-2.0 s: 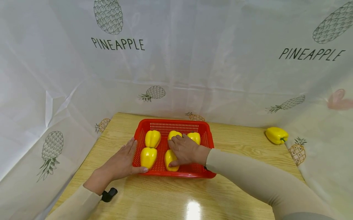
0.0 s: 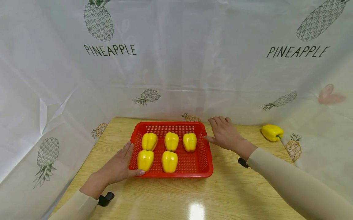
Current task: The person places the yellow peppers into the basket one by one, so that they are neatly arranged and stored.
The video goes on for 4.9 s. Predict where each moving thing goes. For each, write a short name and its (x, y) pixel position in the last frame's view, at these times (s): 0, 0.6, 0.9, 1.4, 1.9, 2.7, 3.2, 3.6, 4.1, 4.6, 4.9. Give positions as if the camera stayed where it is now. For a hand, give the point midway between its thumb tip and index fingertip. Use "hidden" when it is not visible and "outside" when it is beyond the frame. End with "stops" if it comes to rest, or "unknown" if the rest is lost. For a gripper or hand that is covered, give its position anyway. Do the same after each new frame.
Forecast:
yellow bell pepper: (272, 133) (272, 133) (272, 133) (270, 131) (269, 130) (269, 130) (264, 132) (256, 136) stops
right hand: (209, 130) (236, 125) (247, 128) (265, 132) (275, 136) (277, 136) (272, 134) (262, 133) (257, 140) stops

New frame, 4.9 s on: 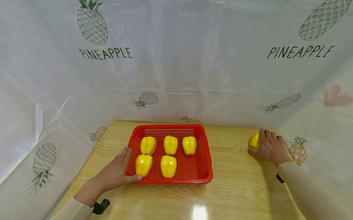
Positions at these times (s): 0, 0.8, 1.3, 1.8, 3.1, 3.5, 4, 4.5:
yellow bell pepper: (258, 140) (256, 139) (253, 138) (250, 140) (238, 138) (232, 135) (222, 134) (201, 142)
right hand: (259, 140) (259, 140) (255, 141) (252, 142) (241, 140) (235, 136) (224, 134) (202, 142)

